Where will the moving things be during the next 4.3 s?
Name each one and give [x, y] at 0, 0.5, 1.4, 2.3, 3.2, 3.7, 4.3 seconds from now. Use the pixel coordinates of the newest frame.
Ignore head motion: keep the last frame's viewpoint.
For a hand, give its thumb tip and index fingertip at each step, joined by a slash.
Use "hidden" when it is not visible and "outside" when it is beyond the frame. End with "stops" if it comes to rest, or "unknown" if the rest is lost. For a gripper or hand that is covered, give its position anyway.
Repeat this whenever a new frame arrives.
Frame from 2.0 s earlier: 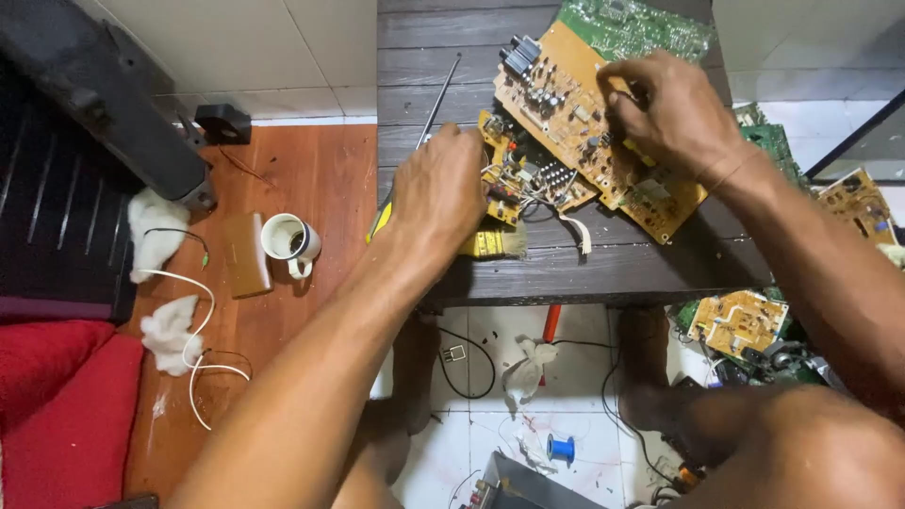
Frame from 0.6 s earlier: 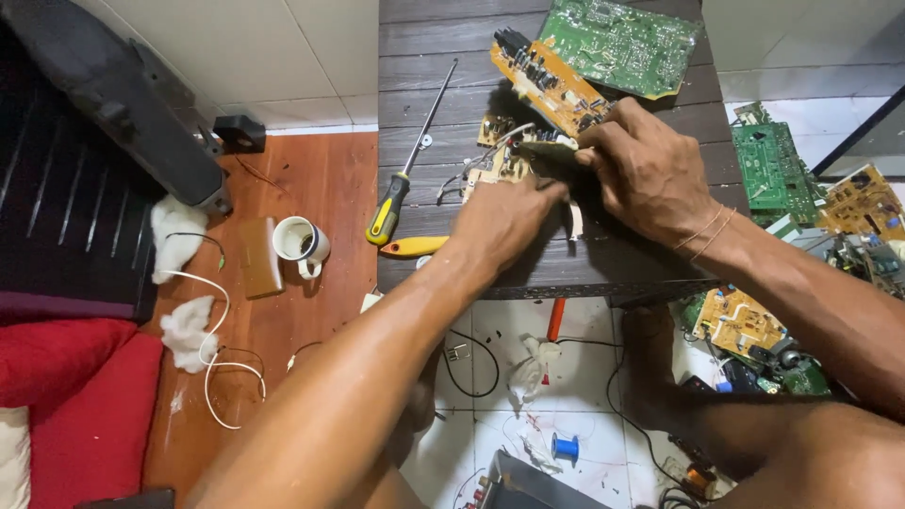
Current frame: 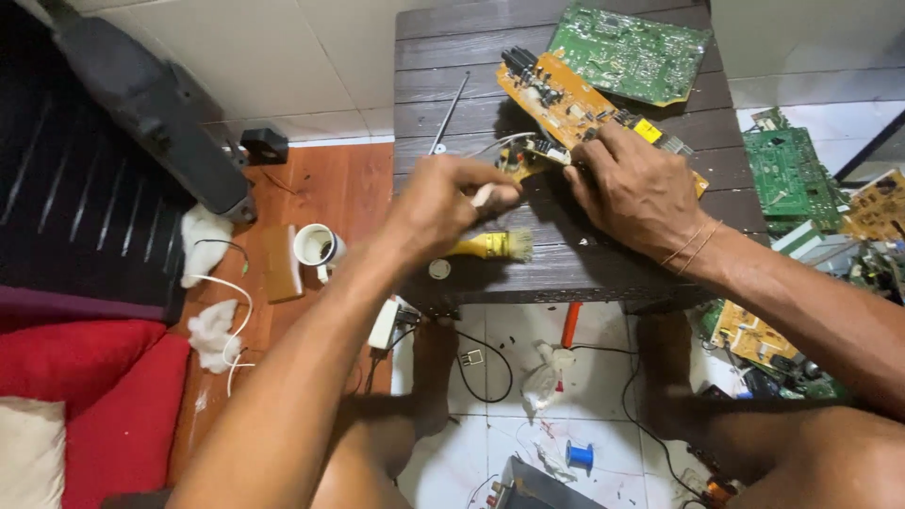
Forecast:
large orange circuit board: [591, 116] [622, 191] stops
small green circuit board with ribbon cable: [527, 156] [481, 174] [564, 218] [556, 208] [555, 202] [562, 205] [576, 199]
left hand: [504, 201]/[518, 191] [442, 91]/[452, 87] [583, 149]/[585, 176] [582, 106]/[576, 98] [579, 103]/[584, 112] [585, 105]/[589, 117] [585, 106]/[564, 120]
right hand: [569, 164]/[581, 159] [553, 210]/[578, 191] [578, 169]/[587, 108] [577, 104]/[583, 105] [604, 101]/[604, 89] [612, 91]/[610, 80] [632, 72]/[625, 72]

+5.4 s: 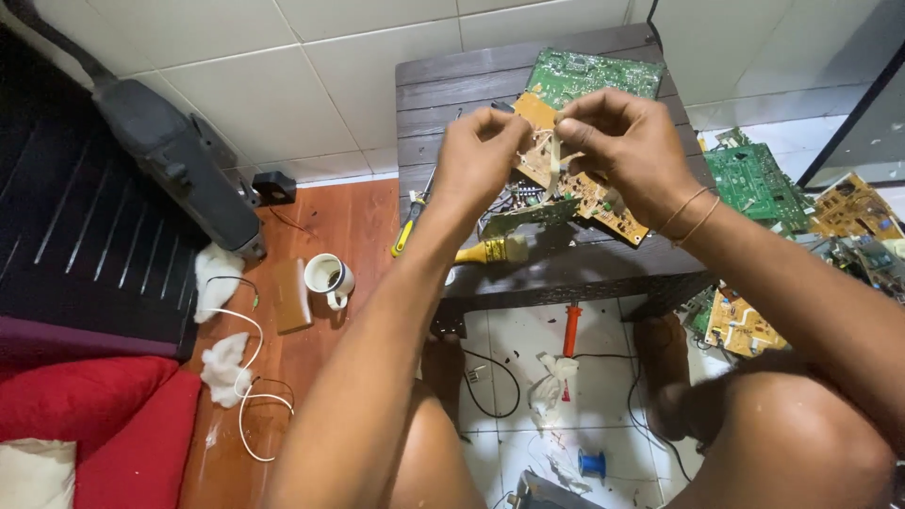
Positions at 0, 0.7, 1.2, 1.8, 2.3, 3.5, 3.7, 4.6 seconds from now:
small green circuit board with ribbon cable: [532, 216] [530, 227] [530, 228] [529, 236] [529, 226] stops
left hand: [521, 132]/[526, 137] [542, 136]/[537, 146] [537, 141]/[533, 150] [547, 143]/[530, 166] [527, 128]/[525, 134] [541, 146]/[530, 157] [539, 143]/[528, 157] [517, 129]/[521, 127]
right hand: [563, 131]/[565, 123] [550, 147]/[553, 132] [552, 153]/[552, 141] [549, 163]/[549, 157] [557, 148]/[556, 139] [555, 156]/[555, 140] [554, 154]/[552, 138] [557, 144]/[557, 131]

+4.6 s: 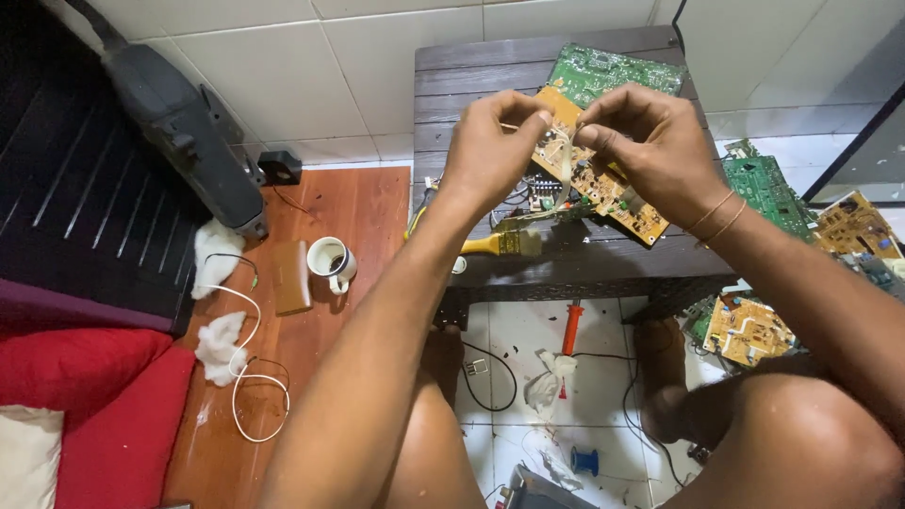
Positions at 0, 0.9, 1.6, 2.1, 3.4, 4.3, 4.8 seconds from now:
small green circuit board with ribbon cable: [544, 216] [541, 222] [543, 219] [539, 219] [552, 213] [562, 199] [562, 193]
left hand: [541, 120]/[544, 119] [560, 122]/[550, 122] [552, 131]/[548, 144] [525, 134]/[531, 158] [575, 136]/[570, 141] [561, 129]/[564, 125] [572, 110]/[573, 134]
right hand: [581, 138]/[582, 125] [574, 138]/[580, 124] [571, 148]/[573, 134] [574, 152]/[569, 144] [586, 136]/[585, 140] [578, 122]/[576, 111] [593, 127]/[601, 110]

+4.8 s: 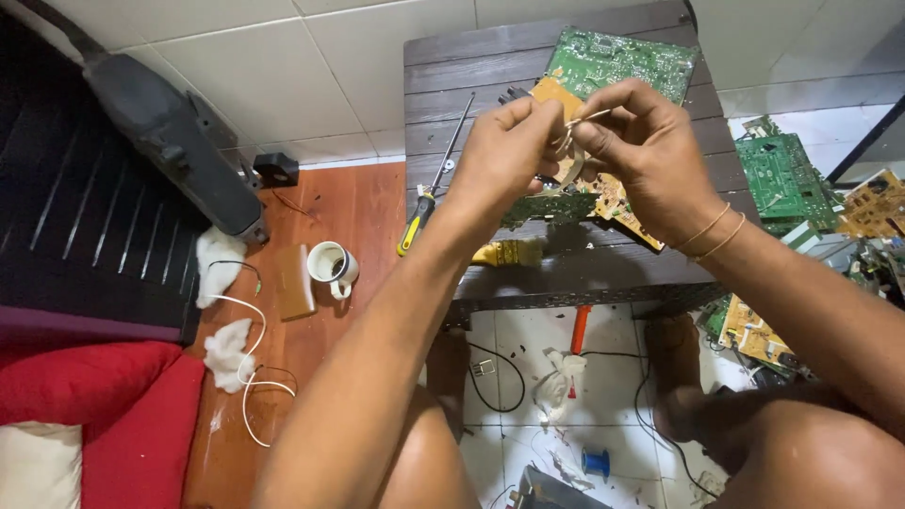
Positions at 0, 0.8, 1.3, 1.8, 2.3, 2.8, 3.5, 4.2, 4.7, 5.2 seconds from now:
small green circuit board with ribbon cable: [549, 208] [554, 210] [552, 215] [561, 214] [568, 215] [568, 220] [556, 226] [556, 227] [564, 220] [582, 201]
left hand: [556, 119]/[558, 144] [571, 124]/[561, 128] [561, 142]/[551, 144] [575, 126]/[551, 139] [470, 81]/[472, 81] [552, 129]/[550, 118] [565, 133]/[566, 135] [556, 138]/[554, 140] [487, 108]/[472, 139] [442, 141]/[438, 143]
right hand: [579, 137]/[588, 117] [594, 119]/[584, 123] [577, 140]/[576, 136] [582, 130]/[578, 136] [586, 137]/[586, 145] [605, 123]/[604, 124] [590, 139]/[582, 126] [582, 141]/[586, 130] [616, 119]/[613, 113] [672, 95]/[670, 89]

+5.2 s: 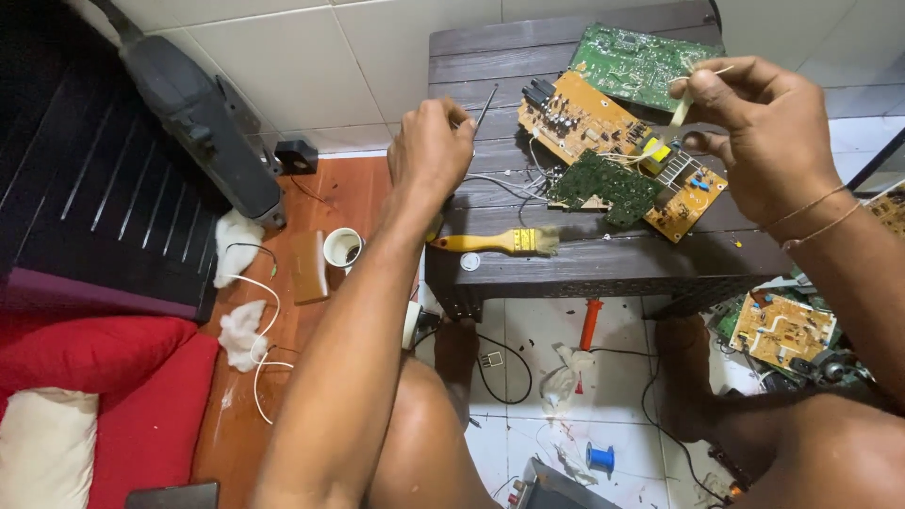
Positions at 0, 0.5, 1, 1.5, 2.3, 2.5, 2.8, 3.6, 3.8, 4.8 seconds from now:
large orange circuit board: [619, 146] [619, 146] [619, 146] [619, 146] [619, 146] [619, 146] [623, 147] [624, 131] [623, 125] [604, 129]
small green circuit board with ribbon cable: [605, 187] [617, 177] [622, 161] [626, 161] [619, 160] [618, 167] [618, 161] [638, 131] [648, 123] [627, 116]
small orange circuit board with grey wires: [566, 197] [566, 197] [566, 197] [586, 191] hidden hidden hidden [590, 162] [596, 174] [570, 190]
left hand: [467, 125]/[463, 128] [464, 144]/[472, 126] [527, 192]/[525, 189] [544, 227]/[542, 213] [537, 185]/[542, 162] [535, 188]/[538, 172] [548, 162]/[541, 156] [550, 149]/[551, 150] [561, 165]/[563, 157] [529, 189]/[537, 182]
right hand: [700, 81]/[699, 76] [731, 76]/[742, 68] [745, 82]/[760, 77] [755, 71]/[762, 69] [736, 81]/[760, 63] [716, 100]/[725, 83] [624, 181]/[693, 101] [664, 201]/[690, 104] [670, 197]/[695, 105] [682, 159]/[678, 114]

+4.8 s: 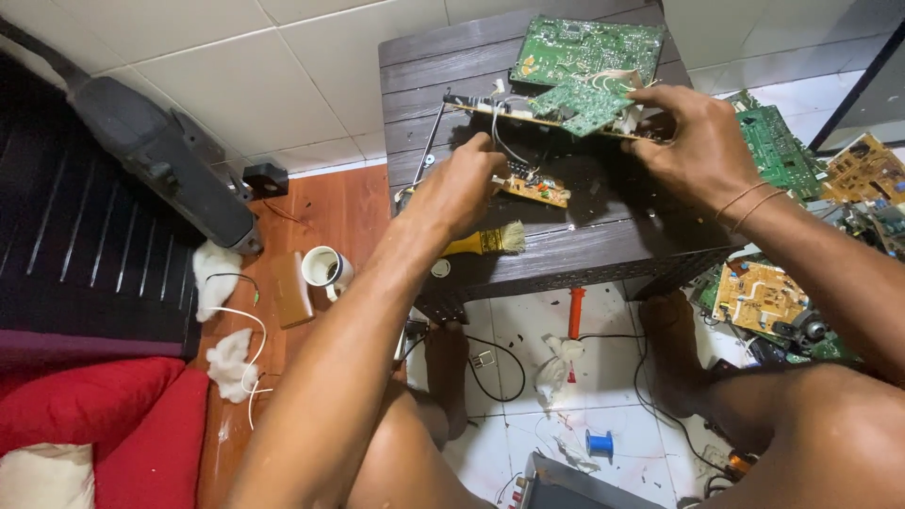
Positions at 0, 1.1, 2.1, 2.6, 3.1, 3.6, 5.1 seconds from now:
large orange circuit board: [554, 123] [567, 107] [551, 151] [551, 151] [551, 151] [551, 151] [543, 153]
small green circuit board with ribbon cable: [583, 105] [579, 67] [554, 150] [556, 156] [556, 156] [556, 156] [546, 160]
small orange circuit board with grey wires: [532, 187] [509, 157] [502, 188] stops
left hand: [494, 189]/[502, 181] [489, 180]/[465, 174] [412, 168]/[403, 171] [416, 155]/[401, 169] [387, 182]/[386, 162] [375, 195]/[384, 189] [437, 165]/[443, 174]
right hand: [645, 141]/[635, 96] [652, 122]/[648, 112] [630, 178]/[613, 162] [637, 170]/[636, 154] [638, 165]/[632, 140] [637, 162]/[636, 138] [582, 170]/[584, 153]

